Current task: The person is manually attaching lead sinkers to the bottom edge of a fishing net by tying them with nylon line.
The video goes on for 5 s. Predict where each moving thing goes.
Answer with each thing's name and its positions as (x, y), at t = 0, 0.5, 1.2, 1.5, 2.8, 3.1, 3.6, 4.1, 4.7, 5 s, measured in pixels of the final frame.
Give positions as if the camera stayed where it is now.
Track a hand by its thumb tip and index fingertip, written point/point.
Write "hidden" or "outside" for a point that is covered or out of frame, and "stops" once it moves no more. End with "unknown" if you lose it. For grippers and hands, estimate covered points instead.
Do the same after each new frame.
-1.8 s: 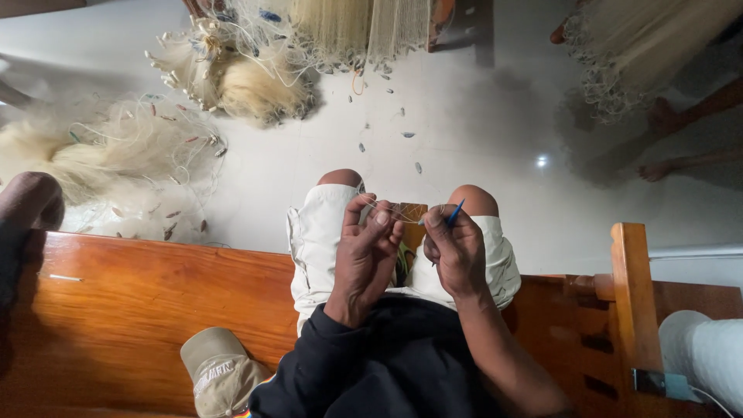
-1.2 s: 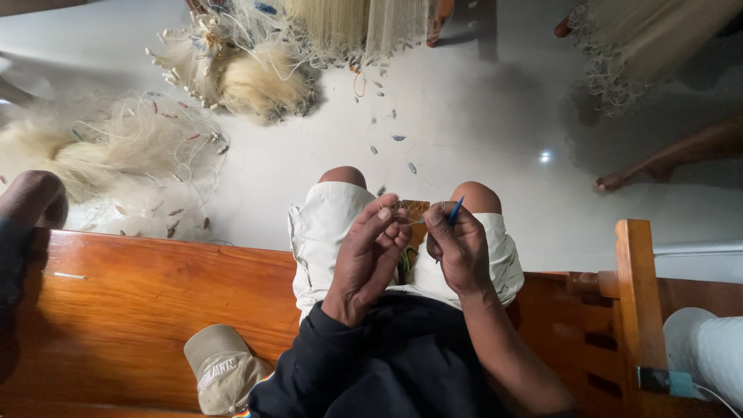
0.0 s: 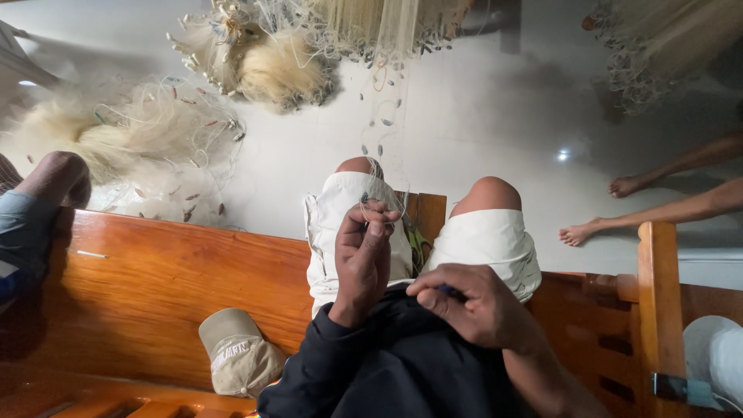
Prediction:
blue netting needle: (450, 291) (437, 334) (492, 252) (420, 330) (388, 229) (383, 241) (484, 206) (444, 252) (447, 274) (440, 286)
fishing net with lead sinkers: (385, 104) (387, 104) (387, 108) (389, 105) (392, 104) (388, 99) (363, 92) (378, 100) (380, 110) (383, 112)
left hand: (377, 223)/(378, 222) (380, 223)/(380, 223) (390, 219)/(381, 222) (406, 232)/(384, 224) (383, 205)/(390, 221) (383, 194)/(390, 206) (345, 192)/(347, 191) (354, 201)/(348, 200) (365, 207)/(362, 201) (374, 210)/(378, 204)
right hand: (421, 298)/(408, 293) (415, 332)/(400, 323) (454, 236)/(435, 228) (402, 363)/(379, 310) (382, 241)/(377, 231) (375, 275)/(366, 266) (492, 221)/(487, 190) (424, 248)/(415, 249) (426, 270)/(417, 272) (420, 288)/(411, 286)

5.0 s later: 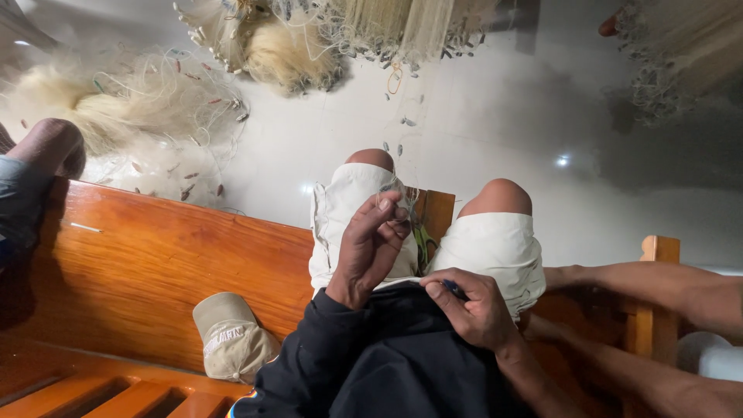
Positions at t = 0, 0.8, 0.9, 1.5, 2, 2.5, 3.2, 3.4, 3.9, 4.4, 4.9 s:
blue netting needle: (452, 287) (437, 316) (444, 313) (462, 300) (476, 290) (484, 243) (416, 238) (428, 228) (466, 198) (551, 218) hidden
green-handled scissors: (419, 235) (419, 235) (419, 235) (419, 235) (419, 235) (419, 235) (418, 229) (428, 220) (458, 191) (538, 206) (482, 208)
fishing net with lead sinkers: (406, 102) (399, 98) (398, 98) (393, 96) (394, 97) (398, 90) (429, 82) (430, 86) (417, 84) (412, 85) (405, 94)
left hand: (388, 204)/(393, 198) (382, 196)/(383, 205) (380, 197)/(385, 204) (374, 200)/(379, 202) (381, 206)/(387, 203) (381, 199)/(387, 196) (424, 193)/(429, 188) (427, 194)/(430, 192) (399, 187)/(408, 178) (381, 200)/(391, 193) (381, 210)/(392, 203)
right hand: (432, 287)/(421, 284) (410, 311)/(399, 306) (413, 309)/(406, 304) (434, 291)/(424, 290) (449, 281)/(439, 279) (467, 244)/(457, 234) (420, 243)/(423, 242) (426, 228)/(428, 223) (444, 216)/(456, 198) (505, 215)/(539, 182) (491, 219)/(492, 188)

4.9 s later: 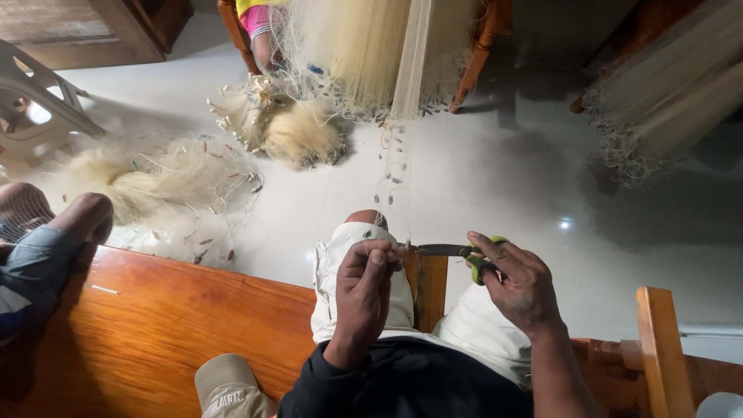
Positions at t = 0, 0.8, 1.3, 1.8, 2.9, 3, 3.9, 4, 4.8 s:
blue netting needle: hidden hidden hidden (500, 280) (474, 271) (474, 271) (488, 232) (504, 233) (557, 256)
green-handled scissors: (464, 252) (454, 254) (451, 256) (475, 257) (446, 252) (446, 252) (480, 214) (495, 221) (558, 245)
fishing net with lead sinkers: (394, 163) (387, 166) (388, 173) (375, 160) (386, 167) (385, 166) (407, 159) (412, 159) (446, 153)
left hand: (378, 253)/(387, 247) (383, 252)/(392, 246) (384, 254)/(396, 248) (355, 242)/(361, 239) (372, 248)/(381, 242) (373, 248)/(382, 242) (397, 234)/(421, 219) (402, 232)/(415, 217) (408, 207)/(423, 211)
right hand: (475, 263)/(471, 235) (472, 260)/(457, 237) (474, 261)/(455, 238) (471, 279)/(477, 240) (471, 260)/(451, 236) (471, 262)/(452, 236) (460, 223)/(460, 208) (468, 223)/(482, 207) (519, 239)/(540, 231)

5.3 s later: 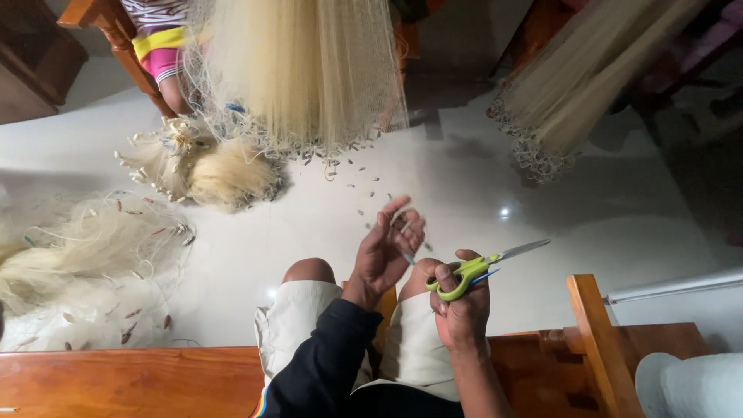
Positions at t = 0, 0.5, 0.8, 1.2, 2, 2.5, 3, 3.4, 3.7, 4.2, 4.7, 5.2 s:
blue netting needle: (482, 278) (428, 256) (415, 251) (414, 252) (416, 253) (421, 256) (413, 263) (412, 263) (410, 261) (412, 262) (412, 266) (399, 258)
green-handled scissors: (481, 265) (429, 230) (394, 228) (392, 228) (396, 230) (400, 232) (388, 240) (384, 239) (383, 237) (385, 238) (384, 241) (375, 267)
fishing net with lead sinkers: (371, 180) (333, 162) (316, 166) (325, 168) (323, 166) (327, 171) (325, 172) (317, 169) (319, 168) (319, 170) (321, 169) (310, 162)
left hand: (382, 216)/(406, 199) (339, 206)/(352, 205) (323, 215)/(337, 220) (322, 221)/(337, 228) (328, 215)/(340, 226) (324, 222)/(335, 229) (347, 227)/(328, 243) (343, 222)/(327, 243) (350, 223)/(333, 244) (352, 225)/(336, 245) (351, 225)/(336, 244) (311, 209)/(299, 232)
right hand: (441, 269)/(459, 256) (409, 248)/(432, 228) (389, 251)/(401, 224) (397, 243)/(402, 220) (397, 243)/(405, 220) (394, 250)/(404, 224) (387, 262)/(396, 232) (388, 264)/(391, 232) (392, 260)/(390, 229) (400, 260)/(391, 230) (391, 266)/(388, 234) (395, 280)/(382, 265)

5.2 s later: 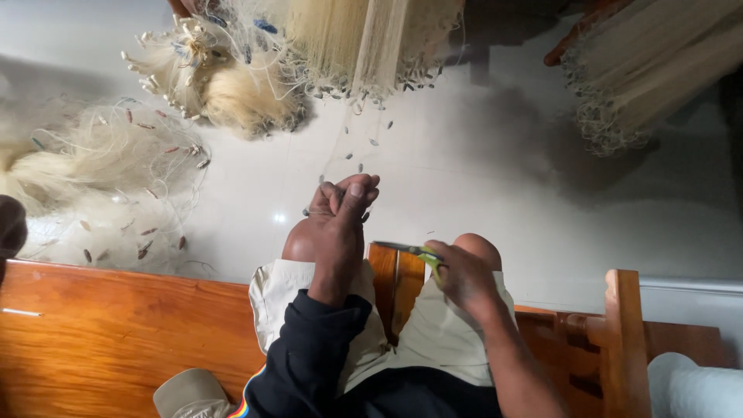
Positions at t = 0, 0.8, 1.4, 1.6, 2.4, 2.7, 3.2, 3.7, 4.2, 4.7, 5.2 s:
blue netting needle: (449, 248) (425, 227) (463, 155) (501, 142) (567, 205) (577, 210) (487, 227) (444, 226) (443, 232) stops
green-handled scissors: (418, 252) (403, 271) stops
fishing net with lead sinkers: (365, 123) (366, 131) (380, 142) (377, 142) (368, 140) (365, 138) (365, 141) (369, 146) stops
left hand: (359, 185)/(341, 210) (359, 197)/(365, 195) (418, 249)/(384, 223) (402, 222)/(373, 222) (396, 220)/(371, 221) (387, 217)/(364, 226) (400, 220)/(374, 225) (394, 228)/(374, 231) (394, 235)/(371, 237) stops
right hand: (435, 266)/(422, 246) (422, 238)/(417, 232) (476, 153)/(432, 150) (511, 145)/(475, 137) (574, 202)/(550, 192) (584, 204)/(558, 203) (454, 230)/(461, 209) (417, 221)/(412, 218) (418, 234)/(416, 234) stops

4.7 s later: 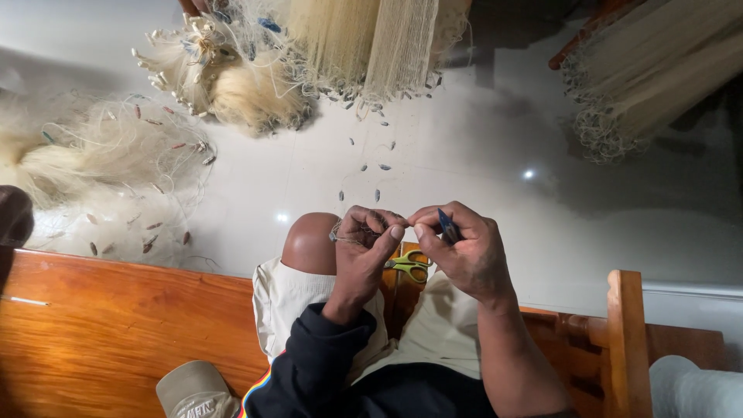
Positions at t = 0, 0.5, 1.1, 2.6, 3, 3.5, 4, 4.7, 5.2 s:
blue netting needle: (448, 226) (447, 226) (433, 227) (399, 239) (419, 231) (444, 223) (543, 248) (433, 253) (456, 271)
fishing net with lead sinkers: (373, 142) (370, 141) (373, 144) (382, 138) (384, 132) (383, 137) (380, 141) (386, 149) (381, 140)
left hand: (401, 230)/(379, 231) (401, 231)/(379, 230) (401, 233)/(378, 233) (414, 228)/(395, 222) (407, 215)/(381, 218) (417, 221)/(393, 223) (415, 221)/(390, 223) (420, 233)/(394, 233) (411, 220)/(409, 204)
right hand: (418, 229)/(419, 230) (418, 230)/(418, 230) (429, 235)/(412, 215) (389, 258)/(380, 247) (417, 287)/(407, 278) (461, 229)/(469, 195) (539, 259)/(527, 245) (422, 249)/(425, 274) (436, 271)/(435, 291)

